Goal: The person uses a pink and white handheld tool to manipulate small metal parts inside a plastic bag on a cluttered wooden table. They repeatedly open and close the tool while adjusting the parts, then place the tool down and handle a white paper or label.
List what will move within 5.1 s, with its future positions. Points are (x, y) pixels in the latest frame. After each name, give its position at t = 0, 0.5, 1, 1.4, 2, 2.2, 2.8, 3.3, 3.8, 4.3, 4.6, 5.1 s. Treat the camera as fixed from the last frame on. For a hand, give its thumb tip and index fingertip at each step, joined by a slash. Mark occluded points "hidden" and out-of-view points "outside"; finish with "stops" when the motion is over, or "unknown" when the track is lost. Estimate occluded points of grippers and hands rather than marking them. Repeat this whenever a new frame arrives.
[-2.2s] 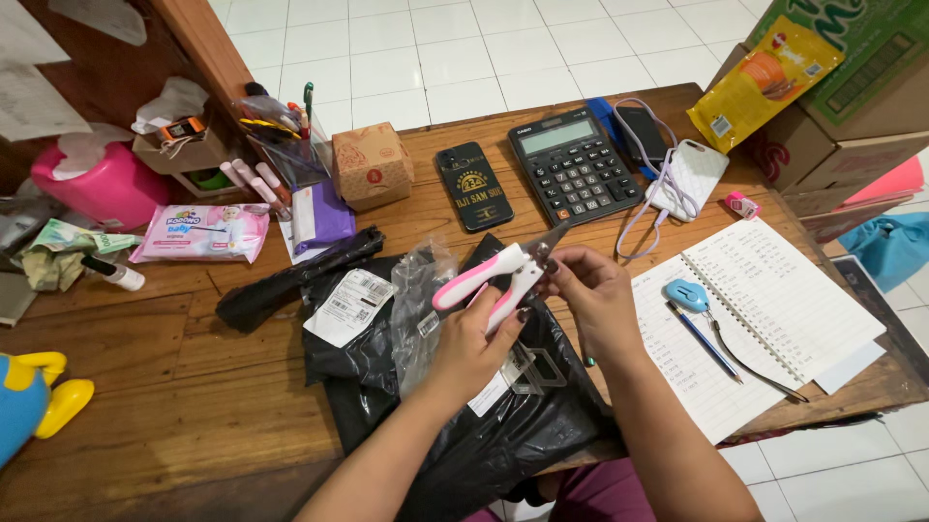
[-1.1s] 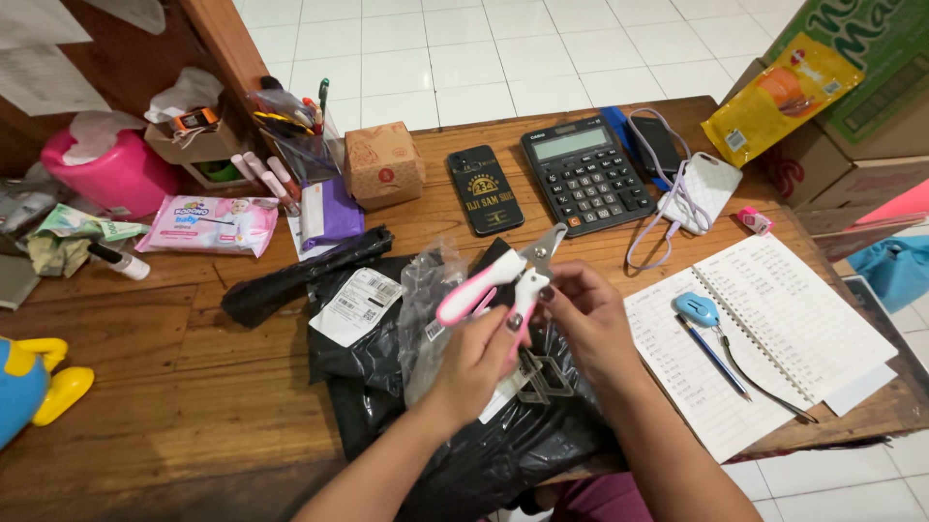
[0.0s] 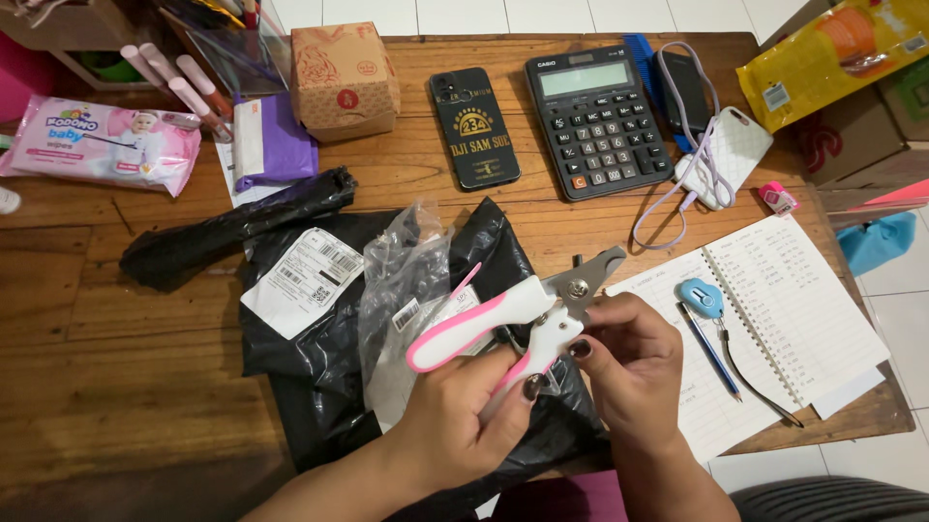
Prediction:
pink and white pet nail clipper: (528, 313) (527, 312) (129, 208) (31, 205) (94, 194) (107, 194) (93, 191) stops
left hand: (527, 392)/(529, 378) (522, 379)/(505, 372) (227, 223)/(209, 201) (108, 220)/(72, 198) (140, 218)/(102, 186) (145, 217)/(115, 188) (136, 217)/(109, 189) (137, 217)/(106, 191) (134, 217)/(101, 189) (138, 212)/(97, 185) stops
right hand: (578, 343)/(586, 320) (572, 334)/(575, 311) (523, 273)/(518, 251) (402, 210)/(384, 191) (205, 34)/outside outside outside outside outside outside outside outside

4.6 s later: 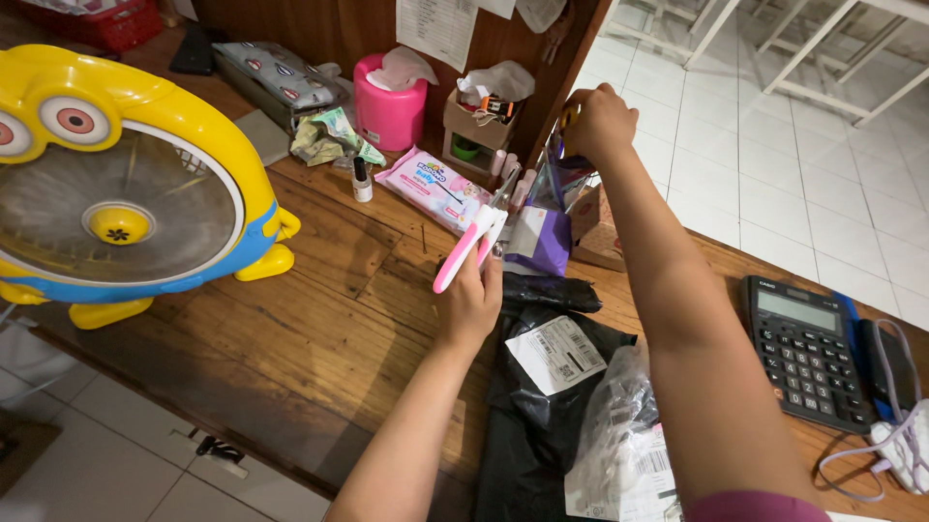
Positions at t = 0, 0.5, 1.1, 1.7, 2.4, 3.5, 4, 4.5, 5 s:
pink and white pet nail clipper: (480, 232) (484, 231) (493, 257) (637, 304) (619, 326) (627, 336) (644, 348) (664, 368) (643, 359)
gray pen with red tip: hidden hidden (725, 156) (743, 396) (722, 412) (712, 414) (718, 420) (730, 437) (711, 423)
left hand: (496, 254)/(483, 229) (500, 257)/(487, 228) (518, 274)/(514, 262) (678, 371)/(663, 352) (662, 388)/(643, 370) (671, 398)/(653, 384) (670, 410)/(661, 406) (684, 427)/(675, 428) (668, 416)/(660, 412)
right hand: (571, 132)/(568, 112) (571, 124)/(573, 119) (805, 147)/(820, 145) (815, 430)/(813, 427) (783, 456)/(776, 433) (784, 447)/(771, 435) (798, 465)/(801, 435) (799, 464)/(801, 449) (789, 455)/(779, 446)

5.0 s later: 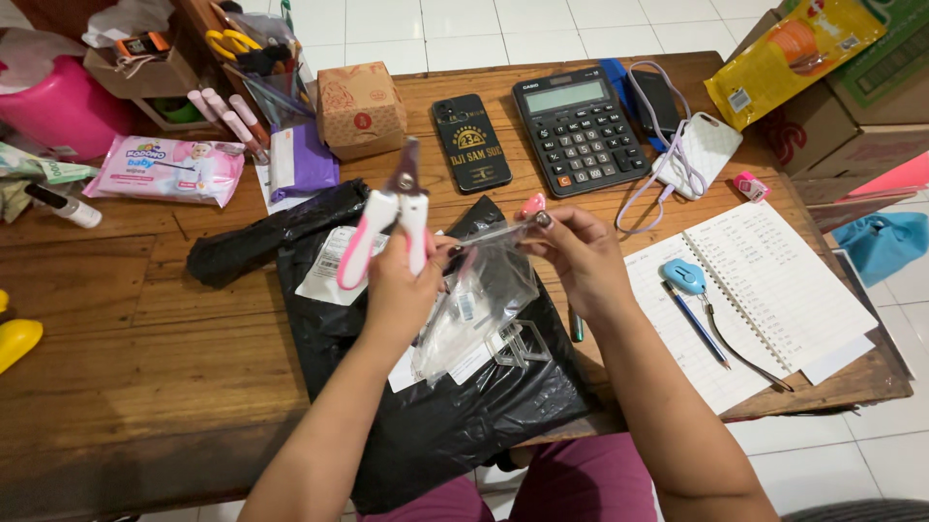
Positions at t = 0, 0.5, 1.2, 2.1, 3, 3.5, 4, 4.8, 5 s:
pink and white pet nail clipper: (395, 215) (407, 211) (431, 226) (446, 228) (455, 243) (452, 249) (449, 252) (450, 248) (451, 244)
thin pen refill rod: hidden (605, 209) (605, 228) (547, 245) (507, 254) (508, 258) (506, 267) (506, 254) (506, 251)
left hand: (446, 251)/(434, 252) (436, 246)/(417, 242) (456, 263)/(473, 237) (466, 264)/(472, 245) (472, 267)/(470, 243) (468, 272)/(460, 248) stops
right hand: (549, 223)/(539, 221) (664, 182)/(661, 174) (646, 199)/(620, 206) (560, 272)/(549, 249) (540, 279)/(524, 248) (539, 289)/(529, 261) (535, 293)/(515, 274) (531, 282)/(522, 255) (537, 282)/(522, 250)

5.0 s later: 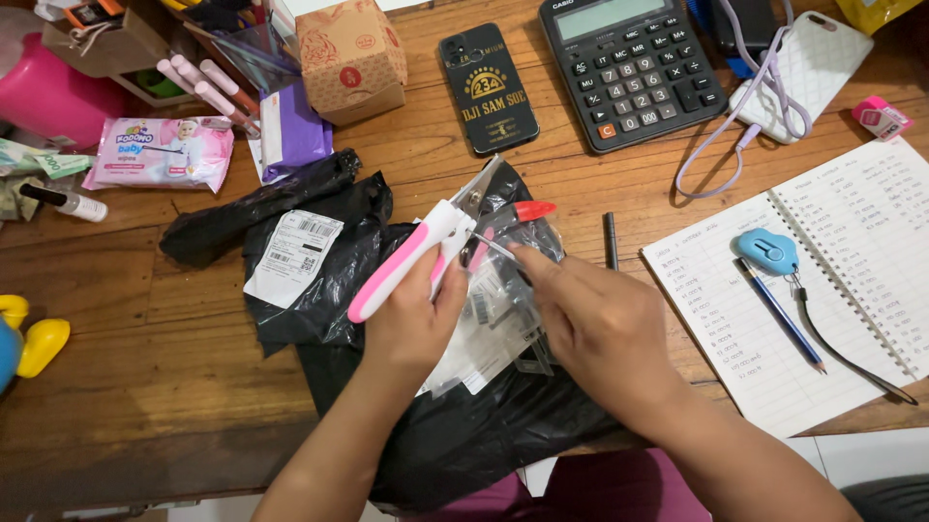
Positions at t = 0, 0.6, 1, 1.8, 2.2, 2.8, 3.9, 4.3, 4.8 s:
pink and white pet nail clipper: (438, 235) (417, 244) (488, 284) (414, 232) (436, 267) (490, 276) (499, 277) (490, 271) (489, 274)
thin pen refill rod: (498, 248) (550, 220) (554, 267) (561, 260) (571, 246) (561, 261) hidden hidden hidden
left hand: (461, 267)/(449, 232) (385, 220)/(382, 185) (434, 260)/(458, 239) (450, 287)/(445, 211) (446, 323)/(491, 297) (496, 329)/(532, 287) (487, 275)/(514, 253) (483, 277)/(504, 253) (500, 286)/(479, 249)
right hand: (541, 283)/(517, 248) (568, 257)/(568, 241) (517, 304)/(508, 292) (559, 265)/(544, 247) (557, 260)/(532, 256) (526, 290)/(525, 226) (549, 256)/(544, 246) (559, 247)/(541, 227) (545, 253)/(541, 250)

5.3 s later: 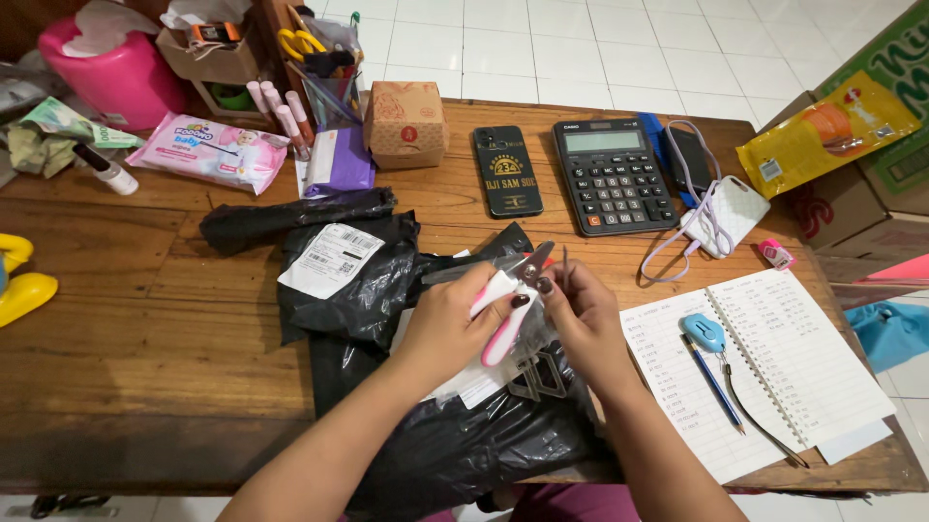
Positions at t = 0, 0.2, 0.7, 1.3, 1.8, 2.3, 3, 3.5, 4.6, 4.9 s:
pink and white pet nail clipper: (508, 302) (508, 300) (467, 270) (510, 296) (513, 295) (482, 280) (505, 296) (398, 223) (480, 321) (484, 327)
left hand: (510, 300)/(499, 287) (512, 302)/(497, 290) (482, 277)/(482, 256) (513, 299)/(505, 279) (515, 295)/(503, 285) (473, 269)/(490, 271) (510, 311)/(493, 290) (424, 244)/(432, 235) (472, 285)/(482, 328) (479, 288)/(486, 335)
right hand: (544, 285)/(540, 285) (543, 285)/(541, 286) (542, 283)/(535, 277) (552, 287)/(545, 281) (544, 282)/(540, 285) (519, 321)/(520, 253) (543, 303)/(548, 297) (546, 284)/(537, 286) (458, 407)/(472, 382) (459, 414)/(469, 372)

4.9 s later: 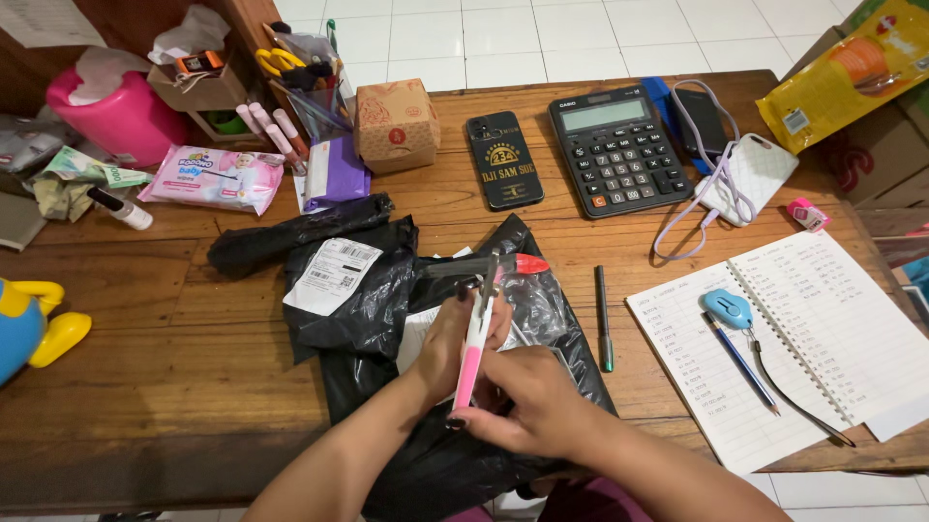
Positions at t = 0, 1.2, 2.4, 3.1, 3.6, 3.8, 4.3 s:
pink and white pet nail clipper: (478, 328) (467, 304) (467, 307) (501, 302) (527, 306) stops
left hand: (467, 289)/(484, 334) (485, 374)/(520, 293) (498, 380)/(519, 288) (519, 347)/(497, 268) (509, 320)/(504, 285) (507, 314)/(501, 285) (507, 311)/(505, 285)
right hand: (458, 419)/(465, 376) (481, 372)/(503, 284) (473, 376)/(504, 287) (556, 296)/(486, 305) (574, 275)/(488, 311) (559, 275)/(477, 307) (567, 290)/(506, 305)

